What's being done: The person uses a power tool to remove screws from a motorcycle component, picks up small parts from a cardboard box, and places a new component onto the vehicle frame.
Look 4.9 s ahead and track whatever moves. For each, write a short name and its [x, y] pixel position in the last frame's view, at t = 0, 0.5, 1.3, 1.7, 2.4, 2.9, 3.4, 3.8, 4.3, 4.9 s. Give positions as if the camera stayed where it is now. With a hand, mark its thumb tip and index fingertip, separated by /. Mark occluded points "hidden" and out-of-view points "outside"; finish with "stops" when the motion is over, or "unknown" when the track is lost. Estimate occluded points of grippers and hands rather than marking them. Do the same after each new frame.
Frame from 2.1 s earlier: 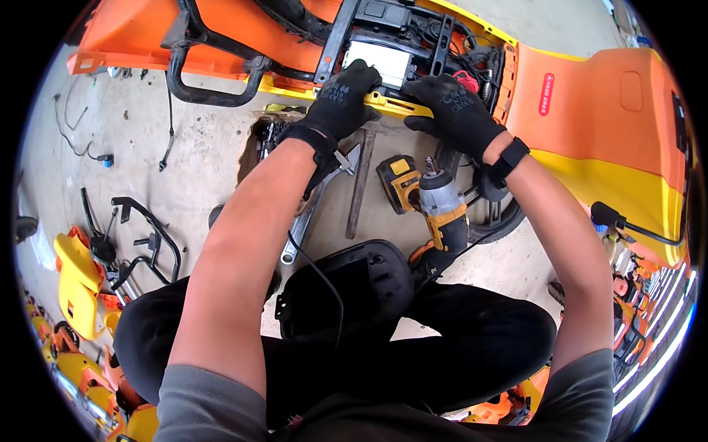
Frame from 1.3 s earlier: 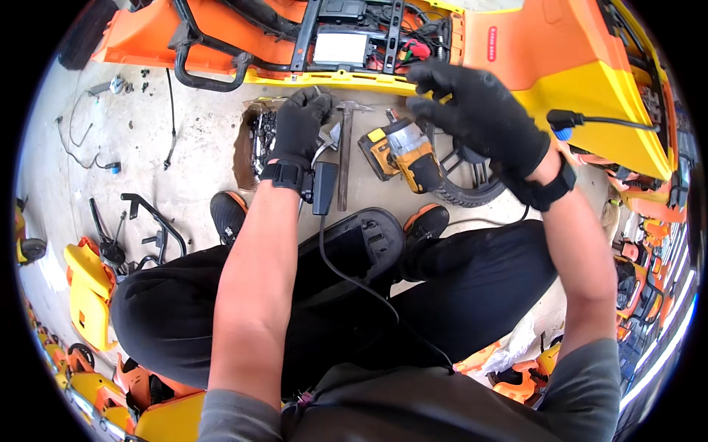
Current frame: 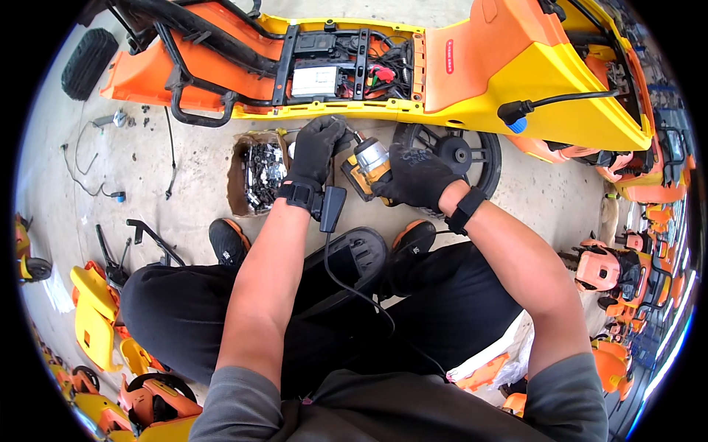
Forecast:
right hand: [381, 190]/[394, 164] [379, 186]/[395, 165] [379, 189]/[397, 166] [379, 188]/[391, 164] [379, 188]/[392, 163] [377, 188]/[392, 160] [376, 189]/[392, 162] [380, 187]/[392, 163] [371, 193]/[387, 160] [374, 193]/[379, 164]

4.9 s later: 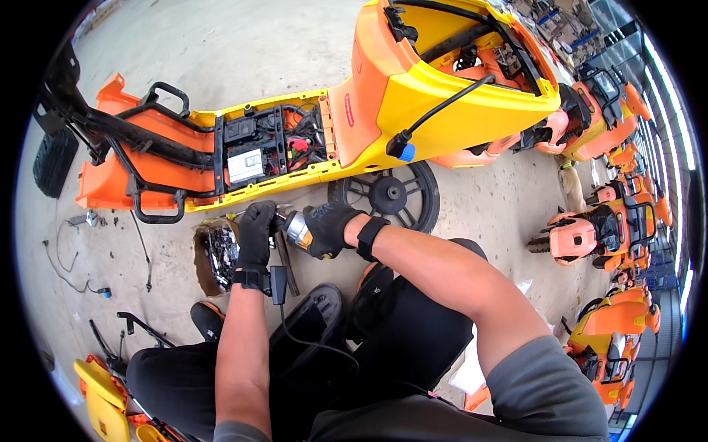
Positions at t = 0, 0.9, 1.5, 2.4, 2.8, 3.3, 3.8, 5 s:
left hand: [270, 207]/[275, 204] [246, 251]/[244, 253] [251, 273]/[246, 266] [237, 277]/[237, 275] [241, 263]/[233, 257] [230, 272]/[229, 267] [237, 275]/[232, 268] [252, 278]/[247, 277]
right hand: [315, 252]/[315, 225] [305, 235]/[303, 200] [314, 232]/[309, 204] [312, 246]/[299, 201] [315, 241]/[305, 208] stops

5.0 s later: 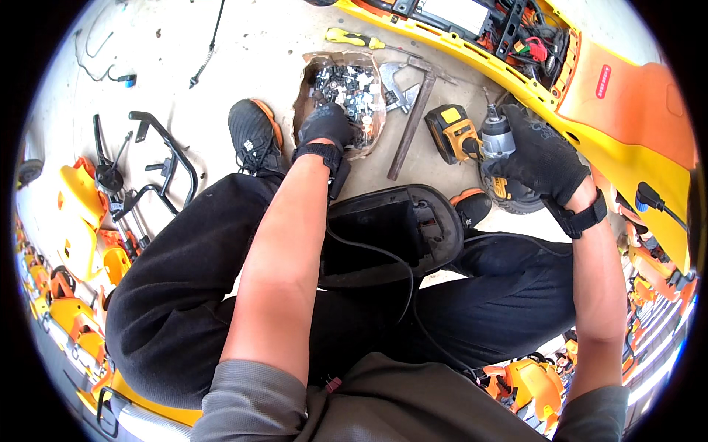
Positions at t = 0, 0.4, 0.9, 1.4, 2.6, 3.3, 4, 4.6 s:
left hand: [347, 127]/[338, 121] [322, 113]/[318, 102] [322, 112]/[318, 101] [339, 114]/[320, 104] [364, 79]/[356, 78] [362, 75]/[351, 80] [366, 74]/[357, 76] [359, 85]/[361, 78]

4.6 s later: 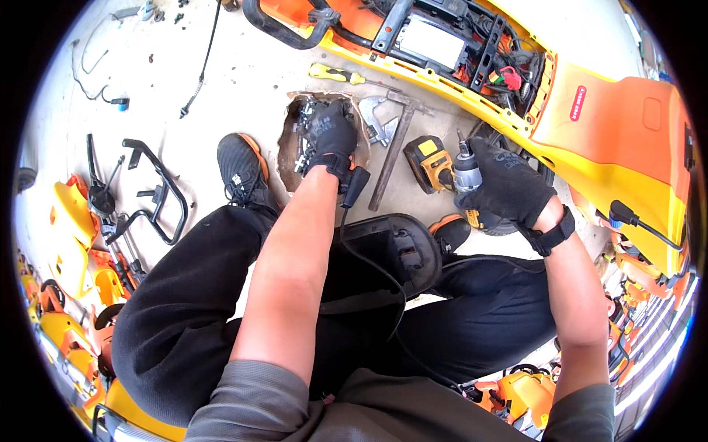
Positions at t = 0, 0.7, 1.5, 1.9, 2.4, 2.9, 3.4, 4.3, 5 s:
yellow and black DeWalt impact driver: [466, 178] [465, 176] [463, 177] [462, 176] [463, 177] [463, 175] [464, 176] [463, 168] [450, 173]
left hand: [341, 119]/[343, 111] [340, 118]/[343, 113] [339, 113]/[345, 105] [335, 117]/[341, 110] [334, 116]/[333, 122] [328, 113]/[338, 114] [325, 119]/[332, 112] [340, 88]/[389, 92] [424, 105]/[430, 98]
right hand: [465, 199]/[474, 159] [463, 199]/[473, 150] [463, 201]/[474, 154] [462, 203]/[471, 145] [461, 202]/[467, 143] [461, 203]/[469, 142] [461, 204]/[471, 143] [475, 202]/[479, 167] [432, 191]/[434, 169]

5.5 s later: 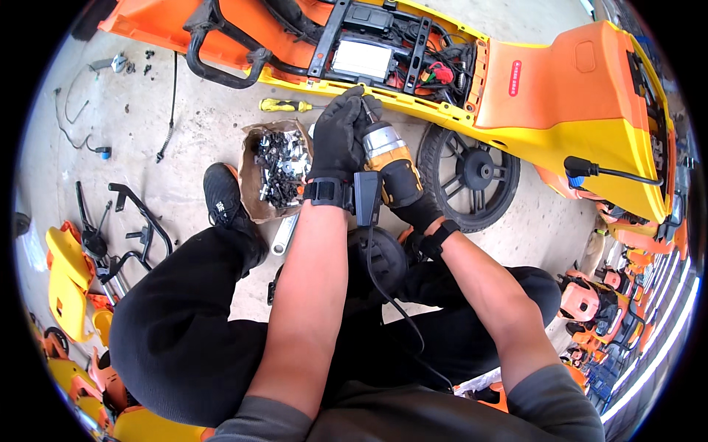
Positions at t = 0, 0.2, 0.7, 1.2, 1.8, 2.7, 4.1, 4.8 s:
yellow and black DeWalt impact driver: [392, 164] [392, 164] [429, 168] [432, 155] [439, 149] [437, 148] [372, 138] [348, 124]
right hand: [377, 187]/[371, 164] [384, 190]/[378, 167] [406, 203]/[398, 176] [400, 194]/[401, 163] [406, 194]/[404, 164] [404, 188]/[405, 163] [373, 159]/[381, 133] [359, 153]/[369, 124]

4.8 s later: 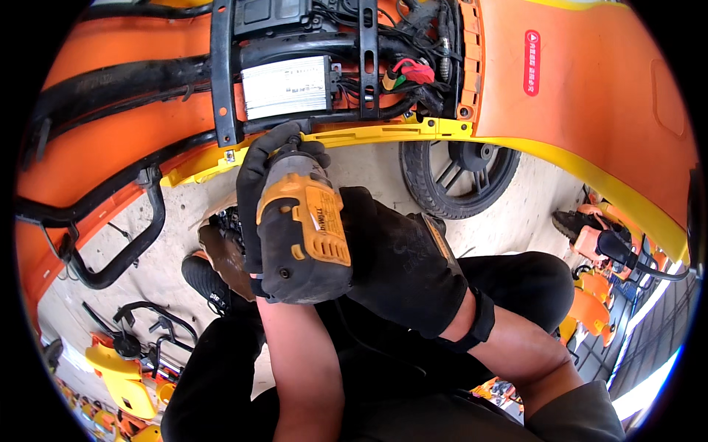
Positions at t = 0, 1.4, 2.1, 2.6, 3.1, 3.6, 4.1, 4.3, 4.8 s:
yellow and black DeWalt impact driver: [301, 227] [285, 225] [246, 203] [251, 199] [238, 190] [242, 173] [244, 166] stops
left hand: [289, 150]/[297, 128] [299, 155]/[299, 131] [302, 166]/[283, 135] [275, 167]/[269, 136] [203, 211]/[201, 146] [277, 196]/[225, 156] [272, 187]/[227, 151] [271, 187]/[228, 147] [273, 183]/[223, 142]
right hand: [330, 263]/[329, 216] [302, 267]/[307, 222] [270, 260]/[294, 215] [271, 269]/[300, 216] [253, 258]/[288, 221] [235, 237]/[270, 208] stops

